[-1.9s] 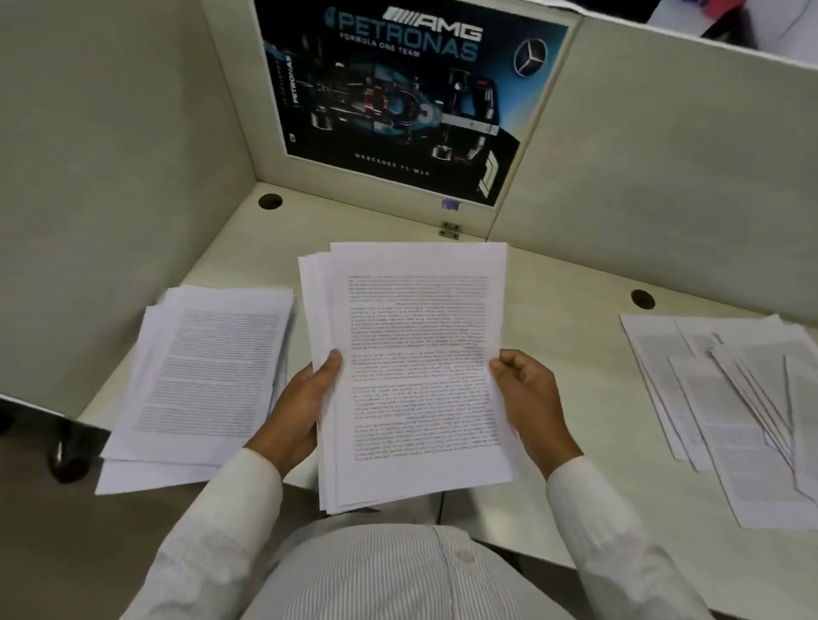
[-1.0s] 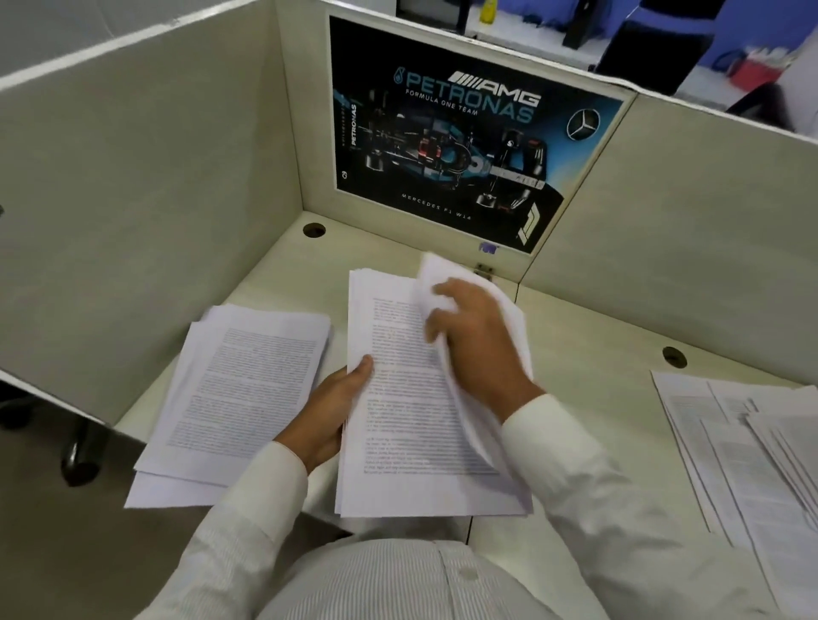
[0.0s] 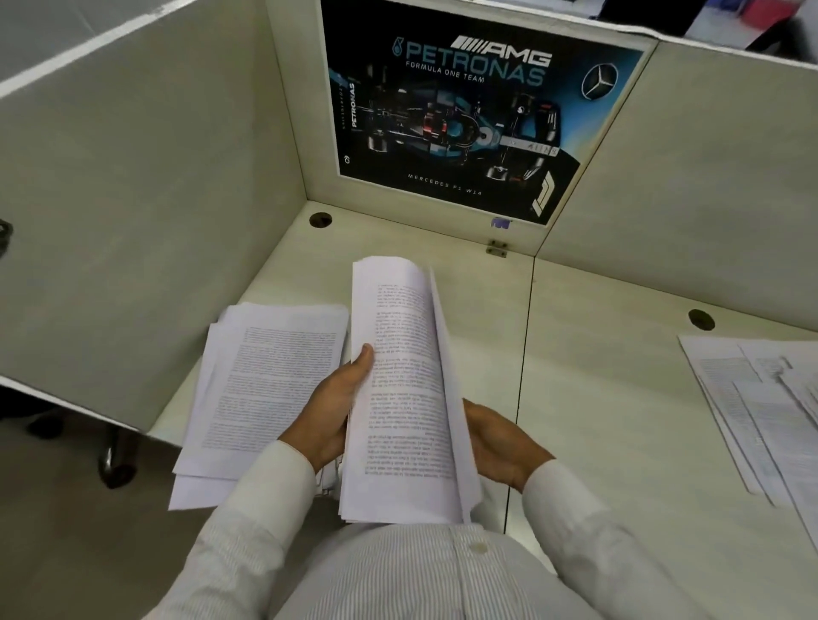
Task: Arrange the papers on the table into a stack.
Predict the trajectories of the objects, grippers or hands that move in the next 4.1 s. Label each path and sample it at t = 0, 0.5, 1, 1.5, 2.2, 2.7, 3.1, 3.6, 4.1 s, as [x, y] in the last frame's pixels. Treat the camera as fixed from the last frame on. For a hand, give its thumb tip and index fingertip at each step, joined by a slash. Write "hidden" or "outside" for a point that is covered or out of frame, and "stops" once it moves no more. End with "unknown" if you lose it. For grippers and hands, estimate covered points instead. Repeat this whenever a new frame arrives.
sheaf of printed pages: [406, 394] [426, 391] [409, 401] [286, 396] hidden hidden hidden hidden hidden
left hand: [374, 348]/[402, 353] [353, 332]/[387, 336] [371, 429]/[378, 415] [235, 398]/[234, 387] [345, 386]/[351, 376] [552, 400]/[559, 391] [694, 446]/[694, 436] [755, 451]/[727, 431] [755, 433]/[738, 430]
right hand: [440, 399]/[422, 408] [466, 361]/[461, 354] [453, 391]/[442, 391] [332, 410]/[321, 396] [458, 429]/[455, 429] [665, 460]/[655, 454] [812, 497]/[808, 493] [806, 548]/outside [813, 525]/outside

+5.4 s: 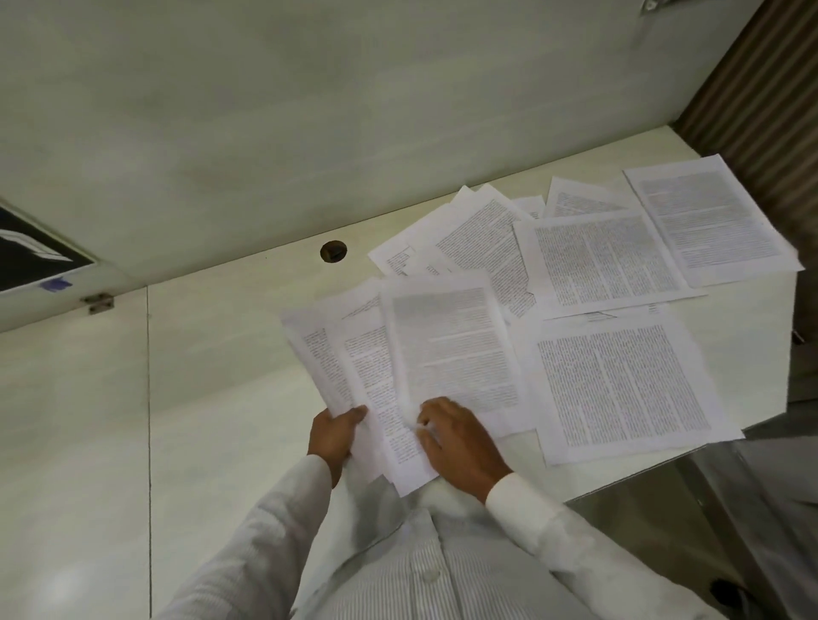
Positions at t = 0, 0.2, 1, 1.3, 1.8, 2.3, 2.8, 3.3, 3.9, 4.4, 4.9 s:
bunch of printed pages: [403, 371] [409, 374] [403, 388] [407, 392] [410, 404] [409, 404] [385, 426] [409, 449] [289, 533] [137, 507] outside
single printed sheet: [624, 384] [624, 384] [609, 374] [592, 387] [602, 408] [622, 396] [490, 403] [419, 465] hidden hidden hidden
left hand: [362, 407]/[355, 408] [367, 395]/[366, 408] [368, 426]/[356, 418] [367, 431]/[352, 423] [369, 438]/[354, 428] [368, 440]/[355, 428] [368, 461]/[355, 449] [378, 485]/[370, 472] [202, 576]/[221, 548] outside outside
right hand: [423, 427]/[426, 430] [395, 470]/[404, 462] [526, 426]/[541, 416] [539, 437]/[544, 439] [583, 457]/[642, 468] [647, 470]/[651, 466] [544, 451]/[543, 445] [462, 492]/[471, 461] [273, 562]/[294, 525] [105, 612]/[122, 592] outside/[21, 454]

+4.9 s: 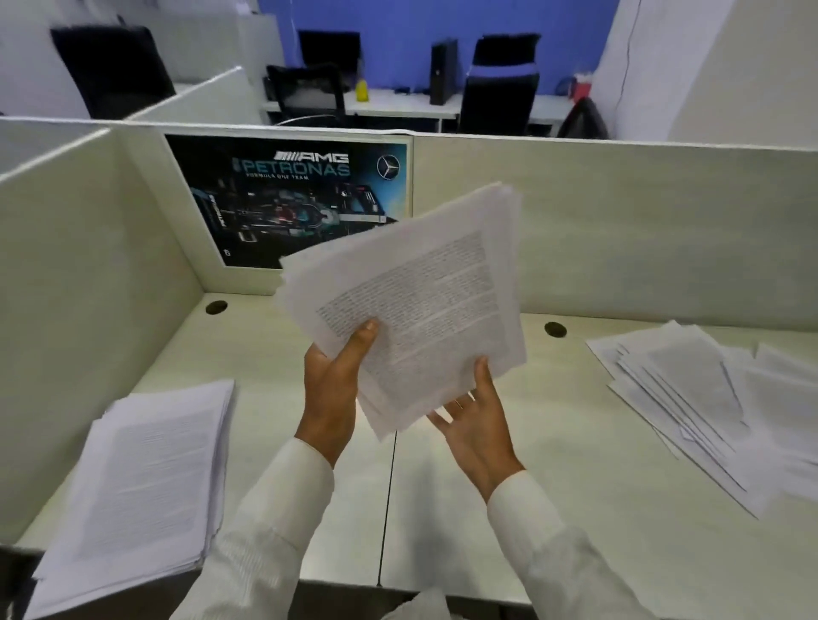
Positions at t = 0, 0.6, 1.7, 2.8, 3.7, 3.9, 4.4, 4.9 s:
thick stack of printed pages: [143, 486] [143, 486] [143, 486] [143, 486] [143, 486] [143, 486] [180, 477] [195, 466]
bunch of printed pages: [409, 304] [357, 329] [147, 472] hidden hidden hidden hidden hidden
left hand: [375, 321]/[363, 304] [326, 378]/[322, 361] [83, 504]/[87, 498] [315, 450]/[322, 434] [305, 478]/[311, 464] [196, 492]/[201, 482] [105, 520]/[54, 533] [131, 512]/[116, 516]
right hand: [474, 357]/[453, 353] [395, 384]/[395, 376] [194, 472]/[184, 468] [403, 514]/[400, 513] [358, 492]/[354, 498] [286, 493]/[283, 501] [233, 504]/[233, 513] [236, 511]/[242, 519]

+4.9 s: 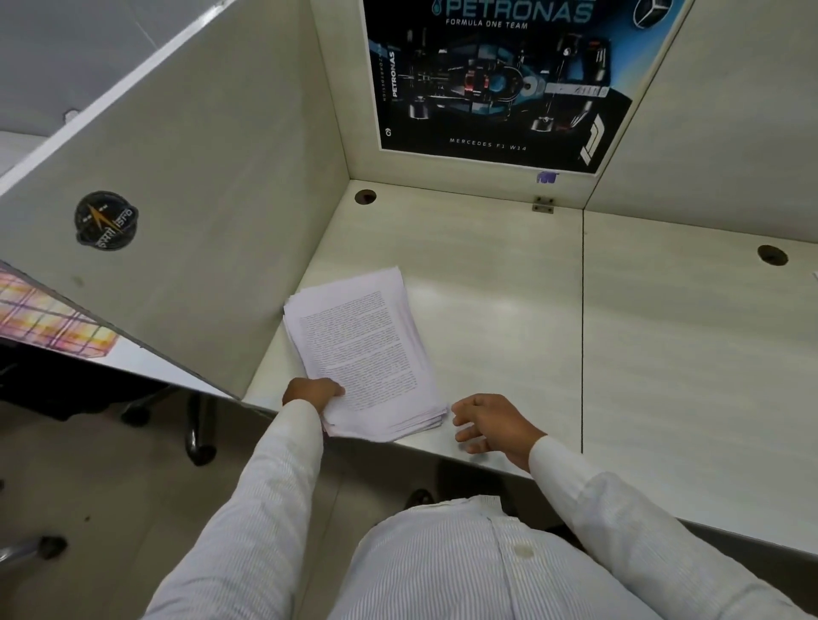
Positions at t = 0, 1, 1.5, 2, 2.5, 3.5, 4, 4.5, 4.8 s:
thick stack of printed pages: [363, 354] [800, 114] outside [770, 354] [722, 374] stops
left hand: [344, 390]/[326, 391] [795, 131]/[766, 124] outside [796, 345]/[755, 328] [695, 334]/[689, 328] outside outside outside outside
right hand: [453, 406]/[452, 413] outside outside outside outside outside outside outside outside

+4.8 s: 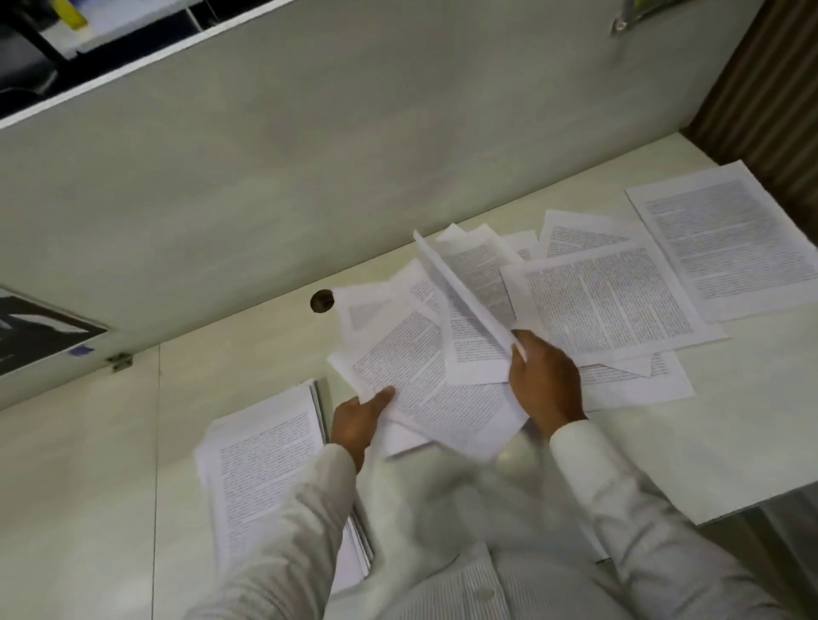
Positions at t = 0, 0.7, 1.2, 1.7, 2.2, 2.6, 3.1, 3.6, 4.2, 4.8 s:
fanned bunch of printed pages: [428, 364] [406, 381] [309, 365] [345, 368] [330, 401] [329, 420] [348, 451] [343, 309] [284, 186] [289, 333]
left hand: [393, 389]/[385, 397] [375, 411]/[364, 408] [262, 410]/[253, 404] [271, 404]/[273, 388] [288, 422]/[296, 400] [273, 449]/[281, 432] [234, 404]/[285, 403] [267, 332]/[267, 322] [249, 274]/[242, 265] [224, 370]/[238, 344]
right hand: [515, 349]/[511, 333] [473, 399]/[483, 381] [455, 384]/[478, 368] [408, 336]/[415, 352] [337, 322]/[322, 329] [321, 383]/[338, 311] [369, 389]/[365, 371] [387, 331]/[392, 330] [399, 267]/[382, 255] [379, 352]/[398, 326]

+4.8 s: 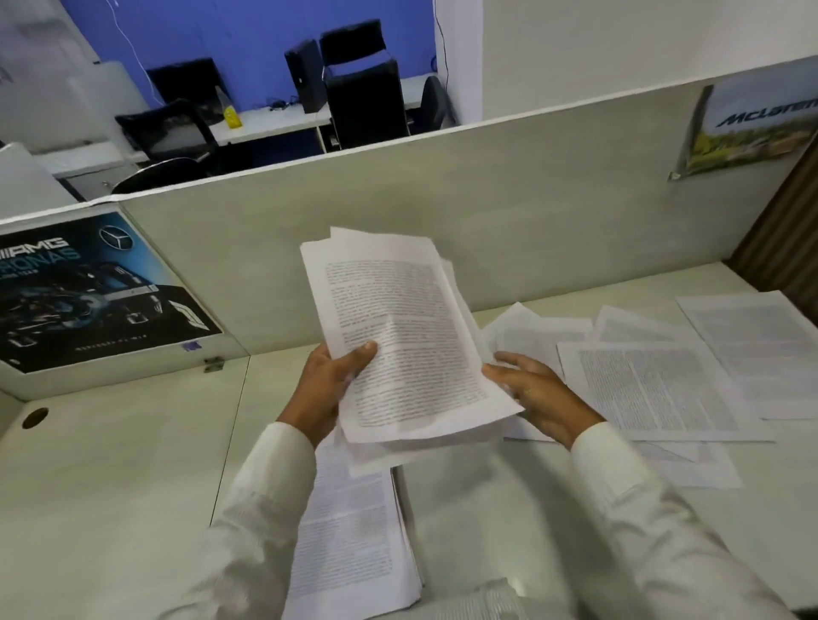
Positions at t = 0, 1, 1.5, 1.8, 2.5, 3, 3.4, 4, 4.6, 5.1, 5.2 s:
fanned bunch of printed pages: [403, 343] [417, 492] [401, 495] [376, 502] [333, 517] hidden hidden hidden hidden hidden hidden
few overlapping printed sheets: [537, 345] [537, 345] [537, 345] [537, 345] [537, 345] [537, 345] [537, 345] [537, 345] [599, 320] [594, 337] [593, 339]
left hand: [375, 346]/[380, 334] [369, 488]/[387, 484] [362, 520]/[368, 506] [325, 524]/[343, 513] [285, 540]/[278, 532] [352, 487]/[350, 477] [468, 453]/[462, 444] [524, 396]/[487, 397] [530, 386]/[512, 382] [526, 406]/[502, 400] [524, 412]/[504, 404]
right hand: [482, 363]/[489, 355] [463, 442]/[452, 440] [455, 479]/[447, 475] [449, 498]/[430, 492] [380, 525]/[385, 516] [486, 485]/[484, 488] [598, 460]/[592, 459] [635, 436]/[666, 401] [650, 436]/[656, 428] [635, 432]/[643, 430] [632, 416]/[641, 420]

